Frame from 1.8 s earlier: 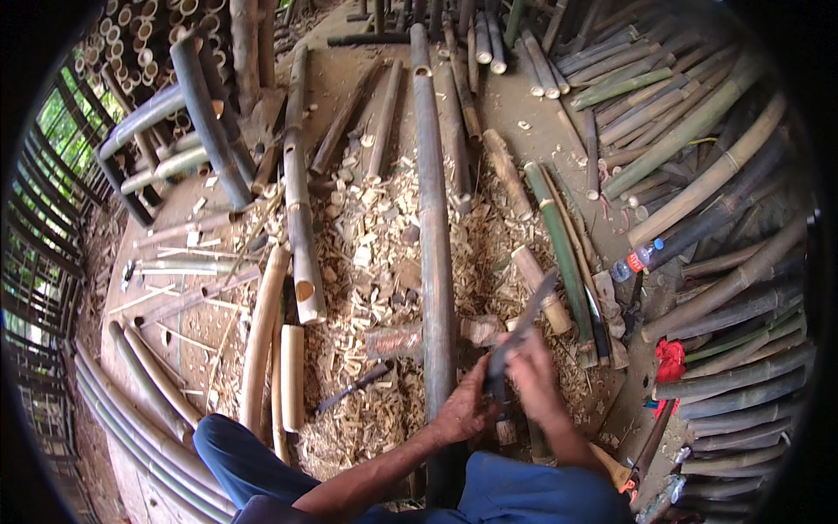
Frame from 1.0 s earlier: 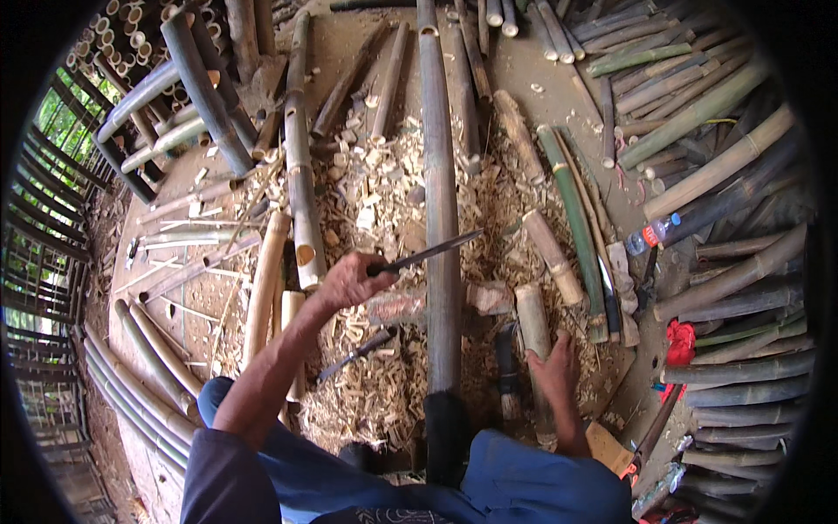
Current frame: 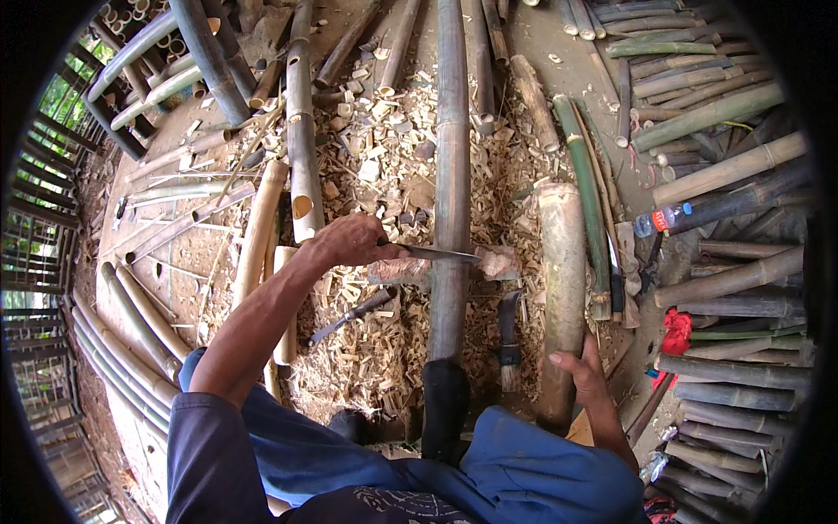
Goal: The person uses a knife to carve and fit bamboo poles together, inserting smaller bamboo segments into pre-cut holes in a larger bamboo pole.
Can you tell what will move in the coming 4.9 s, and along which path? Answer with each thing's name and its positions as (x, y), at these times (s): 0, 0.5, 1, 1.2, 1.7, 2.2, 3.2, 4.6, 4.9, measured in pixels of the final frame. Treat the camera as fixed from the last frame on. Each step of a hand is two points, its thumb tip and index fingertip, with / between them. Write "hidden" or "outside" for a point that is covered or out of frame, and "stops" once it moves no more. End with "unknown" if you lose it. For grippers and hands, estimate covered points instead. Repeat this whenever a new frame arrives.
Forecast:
straight machete with black handle: (424, 253) (423, 254) (413, 251) (418, 252) (421, 257) (422, 257) (418, 261) (411, 309) (411, 309)
thick pale bamboo mallet: (563, 299) (571, 222) (553, 147) (534, 146) (586, 116) (612, 113) (528, 241) (546, 305) (545, 306)
left hand: (398, 253)/(375, 250) (399, 259)/(376, 250) (397, 258)/(372, 250) (397, 256)/(375, 253) (398, 259)/(381, 256) (401, 261)/(377, 255) (393, 272)/(380, 272) (378, 318)/(370, 303) (380, 318)/(371, 302)
right hand: (557, 358)/(559, 320) (562, 322)/(587, 247) (548, 236)/(573, 155) (505, 252)/(541, 196) (535, 207)/(555, 147) (571, 167)/(604, 113) (525, 294)/(541, 239) (542, 345)/(546, 318) (541, 346)/(547, 314)

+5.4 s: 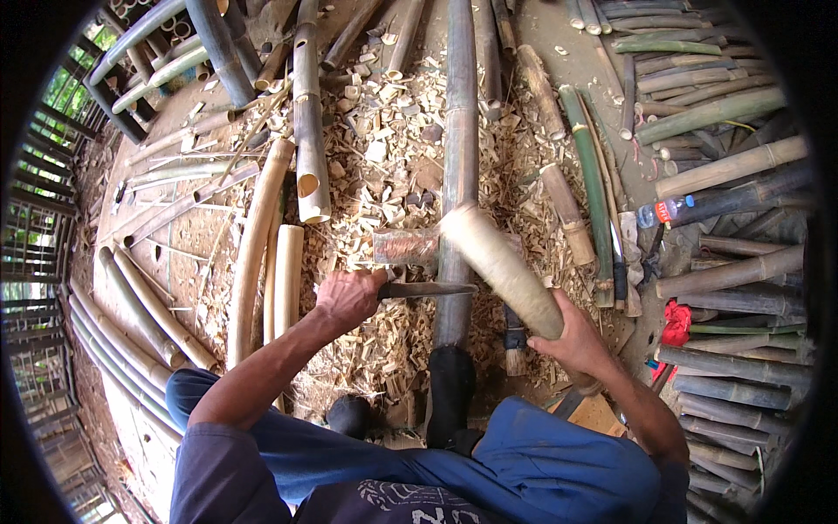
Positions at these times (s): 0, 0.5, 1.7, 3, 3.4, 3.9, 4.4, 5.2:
thick pale bamboo mallet: (519, 291) (479, 362) (513, 286) (572, 301) (500, 346) (482, 352) (524, 237) (476, 355)
left hand: (379, 291)/(371, 288) (375, 285)/(371, 283) (370, 284)/(373, 277) (386, 295)/(374, 276) (376, 281)/(368, 277) (376, 278)/(369, 273) (378, 278)/(376, 270) (369, 276)/(367, 272)
right hand: (534, 345)/(543, 293) (529, 337)/(507, 311) (539, 304)/(528, 269) (563, 341)/(582, 319) (547, 364)/(555, 331) (527, 307)/(516, 283) (567, 292)/(584, 249) (522, 315)/(521, 291)

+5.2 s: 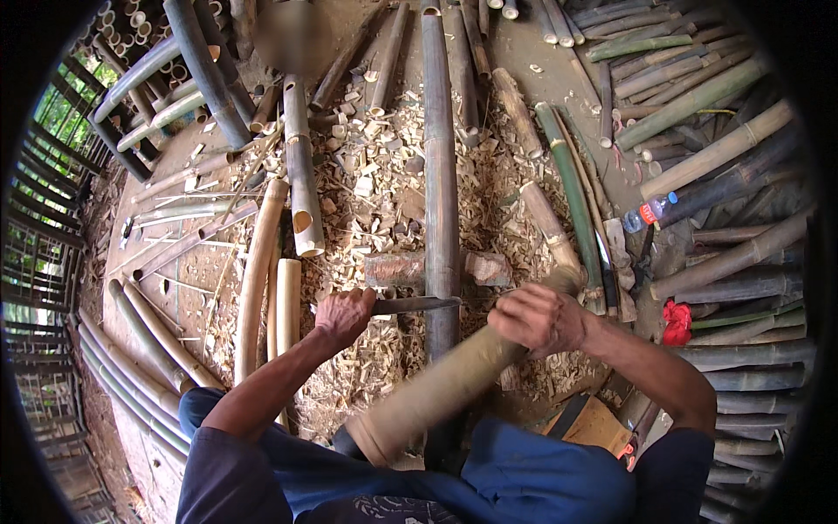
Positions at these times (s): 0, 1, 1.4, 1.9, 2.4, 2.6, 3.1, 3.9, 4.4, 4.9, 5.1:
straight machete with black handle: (405, 305) (414, 305) (418, 259) (414, 265) (413, 267) (410, 270) (409, 274) (414, 294) (409, 310) stops
thick pale bamboo mallet: (465, 371) (499, 274) (549, 264) (529, 212) (518, 149) (467, 270) (464, 276) (548, 273) (481, 285) (466, 379) (467, 380)
left hand: (363, 304)/(361, 301) (385, 324)/(382, 314) (401, 263)/(373, 265) (397, 272)/(374, 267) (394, 272)/(374, 267) (394, 271)/(371, 269) (393, 276)/(370, 275) (385, 298)/(375, 285) (382, 321)/(373, 303) (373, 307)/(368, 309) (371, 306)/(364, 311)
right hand: (508, 330)/(502, 306) (528, 339)/(544, 288) (541, 319)/(557, 271) (523, 299)/(547, 241) (506, 239)/(531, 188) (489, 309)/(492, 269) (483, 315)/(495, 270) (546, 313)/(544, 286) (515, 340)/(519, 285) (510, 364)/(482, 343) (517, 375)/(483, 348)

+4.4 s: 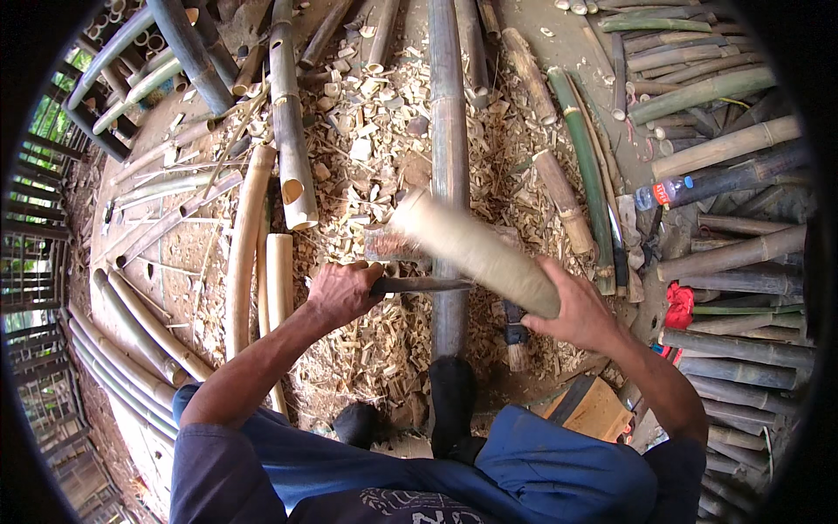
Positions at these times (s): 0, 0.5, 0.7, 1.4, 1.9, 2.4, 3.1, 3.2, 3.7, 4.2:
straight machete with black handle: (412, 284) (412, 287) (409, 286) (405, 280) (410, 279) (405, 273) (416, 229) (414, 248) (414, 237) (414, 237)
thick pale bamboo mallet: (495, 262) (479, 366) (479, 366) (490, 304) (492, 308) (501, 275) (568, 237) (565, 235) (549, 234) (508, 240)
left hand: (384, 297)/(372, 278) (373, 282)/(368, 284) (371, 281)/(363, 286) (365, 281)/(360, 281) (367, 279)/(363, 273) (367, 278)/(365, 265) (392, 240)/(373, 235) (396, 252)/(375, 249) (388, 243)/(364, 239) (387, 248)/(367, 243)
right hand: (530, 324)/(536, 264) (525, 349)/(498, 328) (531, 360)/(498, 333) (528, 304)/(514, 274) (524, 298)/(506, 269) (539, 281)/(523, 244) (559, 293)/(567, 256) (554, 292)/(563, 256) (542, 298)/(557, 245) (516, 299)/(538, 242)

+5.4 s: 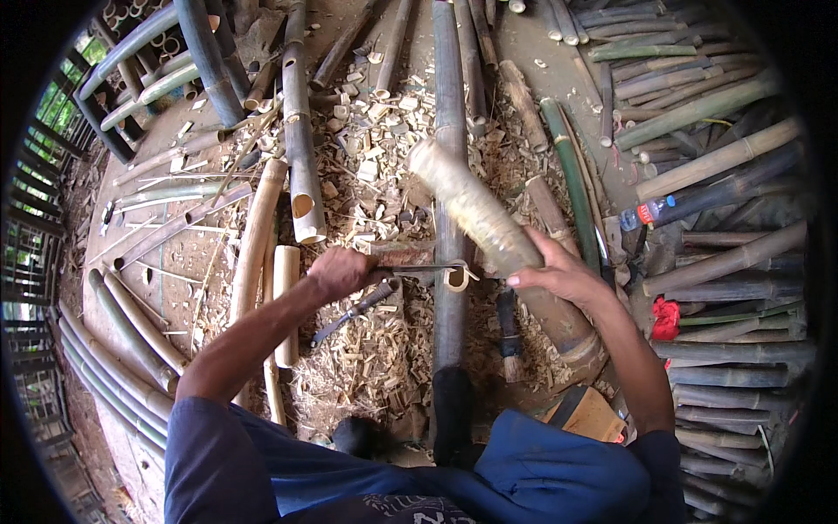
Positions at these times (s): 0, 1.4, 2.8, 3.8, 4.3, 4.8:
straight machete with black handle: (409, 269) (427, 262) (407, 291) (416, 275) (423, 291) (381, 195)
thick pale bamboo mallet: (505, 249) (560, 287) (492, 292) (474, 347) (495, 315) (514, 237)
left hand: (389, 276)/(371, 271) (405, 273)/(388, 273) (368, 294)/(364, 293) (390, 283)/(375, 281) (379, 296)/(375, 289) (383, 240)/(374, 245)
right hand: (509, 282)/(520, 224) (558, 339)/(582, 292) (523, 306)/(498, 272) (504, 357)/(482, 323) (526, 313)/(503, 282) (542, 284)/(554, 242)

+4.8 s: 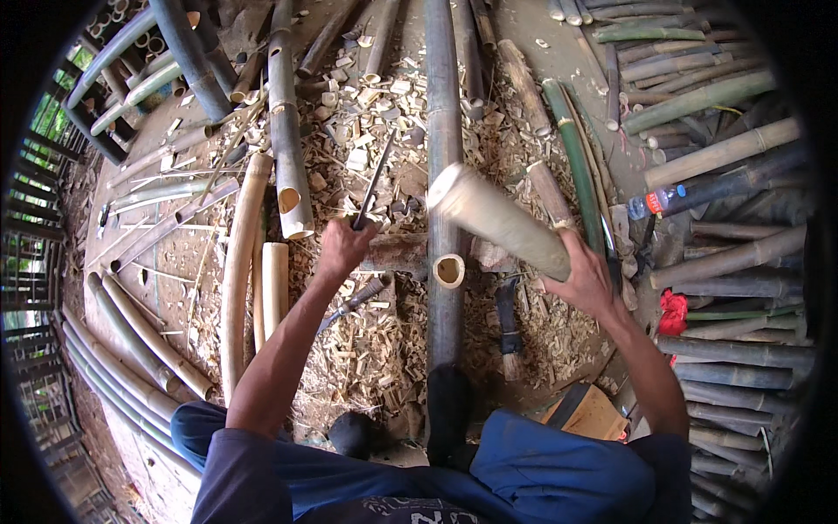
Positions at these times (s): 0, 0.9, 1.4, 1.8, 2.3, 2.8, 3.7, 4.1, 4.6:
thick pale bamboo mallet: (513, 232) (560, 287) stops
curved carving knife with wrapped handle: (508, 327) (508, 327) (508, 327) (511, 313) (486, 292) (473, 262) (462, 287) (435, 329) (417, 319)
long gray bamboo pole with holes: (445, 152) (447, 129) (440, 129) (446, 135) (445, 146) stops
left hand: (377, 234)/(369, 239) (462, 333)/(430, 316) (447, 335)/(416, 318) (451, 338)/(427, 337) (514, 357)/(561, 317) (513, 290)/(543, 234) (498, 336)/(528, 270) (416, 385)/(406, 337) (384, 349)/(378, 327)
right hand: (545, 281)/(559, 236) (471, 269)/(487, 264) (513, 261)/(521, 251) (501, 333)/(517, 310) (496, 323)/(492, 315) (497, 282)/(494, 262) (482, 329)/(479, 303) (455, 304)/(435, 317) (442, 305)/(422, 312)

